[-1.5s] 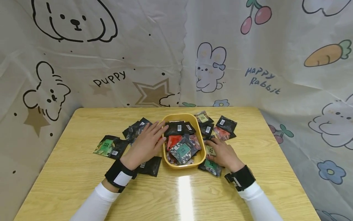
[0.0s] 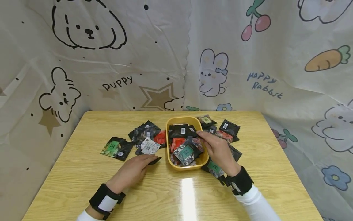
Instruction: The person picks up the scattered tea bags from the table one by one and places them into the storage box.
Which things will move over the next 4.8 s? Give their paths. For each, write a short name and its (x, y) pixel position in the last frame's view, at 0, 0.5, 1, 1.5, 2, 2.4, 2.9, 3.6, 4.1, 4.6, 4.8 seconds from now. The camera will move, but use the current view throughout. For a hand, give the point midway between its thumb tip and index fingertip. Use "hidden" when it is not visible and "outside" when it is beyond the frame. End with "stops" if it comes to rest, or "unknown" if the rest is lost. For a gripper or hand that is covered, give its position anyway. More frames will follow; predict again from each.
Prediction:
black tea bag with barcode: (154, 161) (152, 146) (185, 138) (185, 142) stops
white patterned tea bag: (149, 147) (149, 147) (149, 147) (149, 147) (149, 147) (153, 148) (144, 144) (144, 141) (170, 130) (188, 123) (186, 127)
black tea bag with yellow label: (195, 135) (188, 150) (189, 153) stops
black and white tea bag: (235, 153) (235, 153) (235, 153) (227, 153) (226, 154) (230, 144) (212, 133) (190, 136) (195, 139) stops
left hand: (151, 158) (149, 145) (182, 138) (173, 137) (153, 142) (152, 147) (148, 146) (141, 145) (162, 135) (185, 127) (185, 128)
right hand: (195, 136) (194, 143) (223, 147) (221, 148) (223, 150) (225, 144) (207, 134) (186, 135) (195, 136) (210, 136) (210, 137)

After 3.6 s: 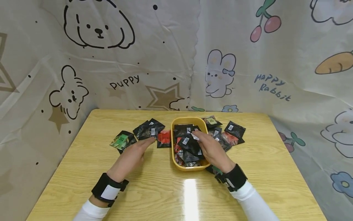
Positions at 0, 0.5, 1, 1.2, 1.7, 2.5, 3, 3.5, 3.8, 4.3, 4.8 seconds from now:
white patterned tea bag: (150, 140) (176, 130) (194, 123) (191, 127) stops
light green tea bag: (121, 141) (121, 141) (121, 141) (121, 141) (121, 141) (129, 139) (132, 137) (143, 127) (174, 129) (193, 151) (189, 148)
black tea bag with barcode: (222, 142) (222, 142) (222, 142) (222, 142) (216, 140) (221, 138) (216, 128) (195, 148) (199, 151) (199, 151) hidden
left hand: (146, 144) (167, 134) (191, 127) (190, 129) (160, 131) (130, 138) (127, 134) (141, 131) (165, 133) (193, 146) (174, 139)
right hand: (191, 136) (200, 137) (215, 137) (215, 138) (207, 142) (214, 139) (213, 131) (192, 148) (203, 145) (214, 149) (207, 166)

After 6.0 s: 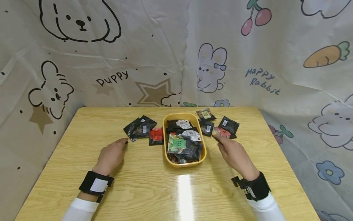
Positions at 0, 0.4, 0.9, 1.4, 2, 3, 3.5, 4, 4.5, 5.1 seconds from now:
black tea bag with barcode: (124, 144) (134, 140) (141, 129) (177, 114) (181, 124) (173, 126) stops
red and black tea bag: (156, 136) (156, 136) (156, 136) (156, 136) (156, 136) (156, 136) (158, 139) (152, 134) (171, 123) (177, 132)
green label dark tea bag: (217, 139) (198, 122) (183, 125) (191, 127) stops
black tea bag with barcode: (207, 128) (207, 128) (207, 128) (207, 128) (207, 128) (205, 127) (214, 128) (213, 126) (211, 125) (189, 142)
left hand: (124, 141) (134, 140) (140, 133) (173, 118) (181, 125) (150, 133) (155, 138) (148, 134) (164, 125) (158, 124)
right hand: (210, 138) (194, 125) (182, 124) (198, 122) (208, 123) (199, 127) (209, 127) (208, 126) (206, 126) (186, 136)

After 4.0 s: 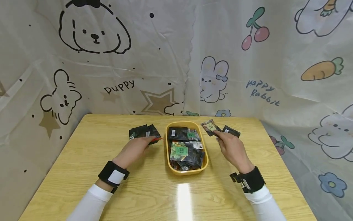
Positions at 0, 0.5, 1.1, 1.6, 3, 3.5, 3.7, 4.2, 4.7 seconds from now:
red and black tea bag: (156, 140) (175, 129) (180, 138) stops
black tea bag with barcode: (143, 133) (143, 133) (143, 133) (145, 135) (153, 137) (149, 134) (154, 131) (183, 127) (181, 132)
black tea bag with barcode: (215, 133) (213, 132) (192, 148) (193, 152) stops
black tea bag with barcode: (231, 132) (231, 132) (231, 132) (231, 132) (226, 133) (224, 130) (223, 128) (219, 129) (202, 129)
left hand: (151, 140) (167, 131) (162, 130) (145, 133) (148, 138) (148, 134) (153, 131) (180, 127) (173, 128)
right hand: (210, 134) (208, 133) (189, 142) (188, 148) (217, 131) (219, 130) (219, 128) (214, 129) (199, 128)

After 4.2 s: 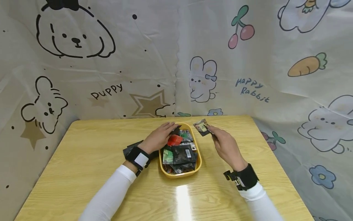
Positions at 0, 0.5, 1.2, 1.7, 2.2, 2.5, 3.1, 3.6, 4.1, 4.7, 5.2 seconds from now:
teal label floral tea bag: (131, 152) (135, 152) (137, 153) (135, 153) (131, 152) (131, 147) (166, 149) (174, 163) (166, 161) stops
black tea bag with barcode: (129, 150) (129, 150) (129, 150) (129, 150) (129, 150) (129, 150) (129, 150) (129, 150) (129, 150) (136, 158) (138, 154)
black tea bag with barcode: (210, 130) (193, 130) (186, 137) (186, 137) (186, 137) (186, 137) (186, 137) (186, 137) hidden hidden hidden
pink and black tea bag: (217, 142) (217, 142) (217, 142) (217, 142) (216, 141) (217, 141) (218, 137) (204, 137) (180, 137) (181, 142) (181, 142)
left hand: (171, 129) (164, 130) (143, 150) (140, 150) (131, 149) (132, 143) (165, 146) (177, 161) (153, 146) (142, 154) (135, 153)
right hand: (206, 129) (191, 129) (185, 135) (206, 133) (209, 139) (210, 140) (214, 136) (202, 138) (179, 139) (186, 139) (195, 133)

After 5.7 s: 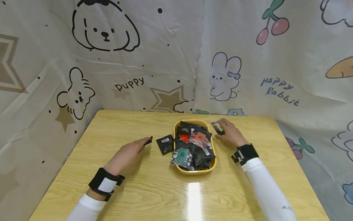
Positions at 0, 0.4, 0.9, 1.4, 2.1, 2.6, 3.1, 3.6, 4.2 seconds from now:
black tea bag with barcode: (148, 141) (151, 140) (155, 141) (162, 137) (188, 127) stops
black tea bag with barcode: (165, 144) (165, 144) (165, 144) (165, 144) (165, 144) (165, 144) (167, 144) (166, 142) (196, 146)
yellow label tea bag: (218, 127) (217, 128) (216, 133) (221, 132) (220, 126) (197, 126) (201, 133) stops
left hand: (145, 141) (148, 140) (152, 141) (158, 137) (188, 128) (168, 125) (169, 142) (163, 142) (191, 142)
right hand: (212, 128) (211, 131) (209, 135) (216, 131) (216, 128) (192, 128) (204, 126) (209, 131) (207, 137)

